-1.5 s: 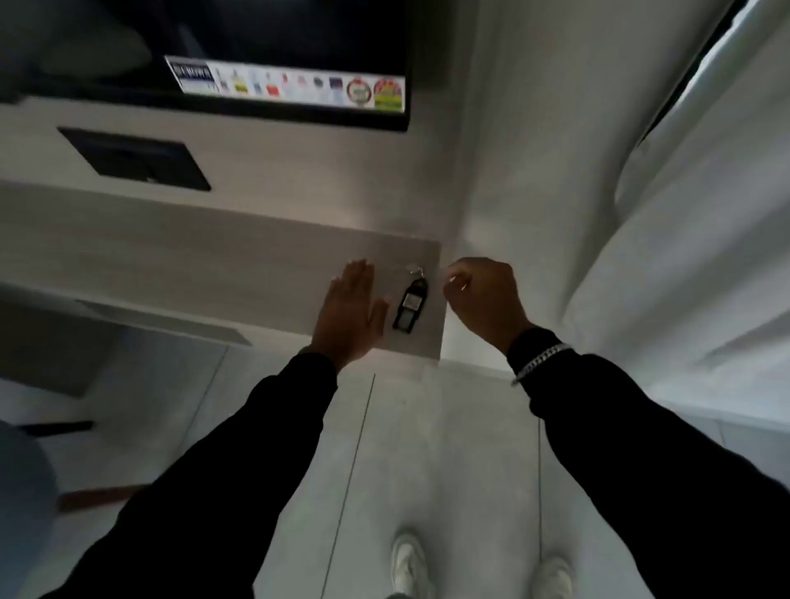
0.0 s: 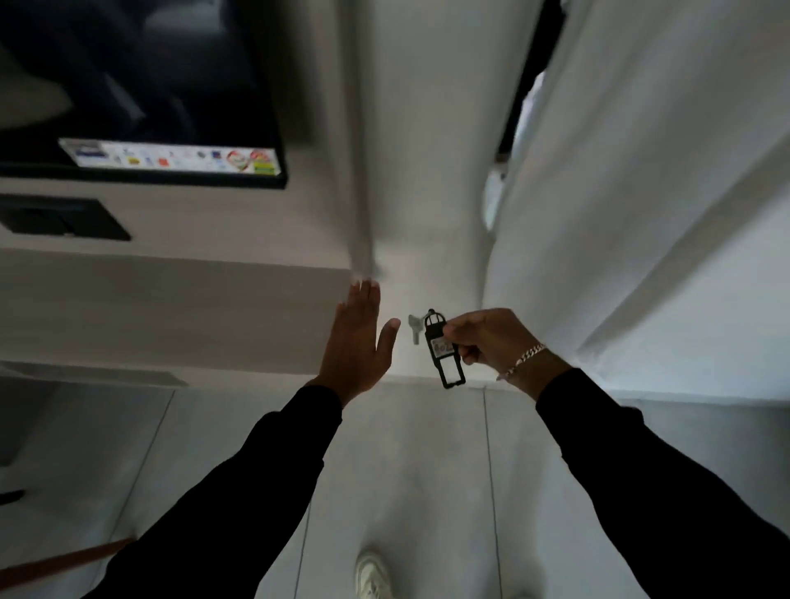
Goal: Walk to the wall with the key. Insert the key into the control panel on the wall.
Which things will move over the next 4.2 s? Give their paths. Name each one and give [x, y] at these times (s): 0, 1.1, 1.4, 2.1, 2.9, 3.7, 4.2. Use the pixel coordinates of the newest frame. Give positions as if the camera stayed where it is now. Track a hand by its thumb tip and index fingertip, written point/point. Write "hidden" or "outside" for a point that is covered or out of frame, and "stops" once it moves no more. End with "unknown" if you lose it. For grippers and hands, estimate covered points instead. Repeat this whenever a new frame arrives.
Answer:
key with black tag: [441, 346] outside outside outside outside outside outside
left hand: [395, 321]/[373, 287] outside outside outside outside outside outside
right hand: [447, 337]/[446, 336] outside outside outside outside outside outside

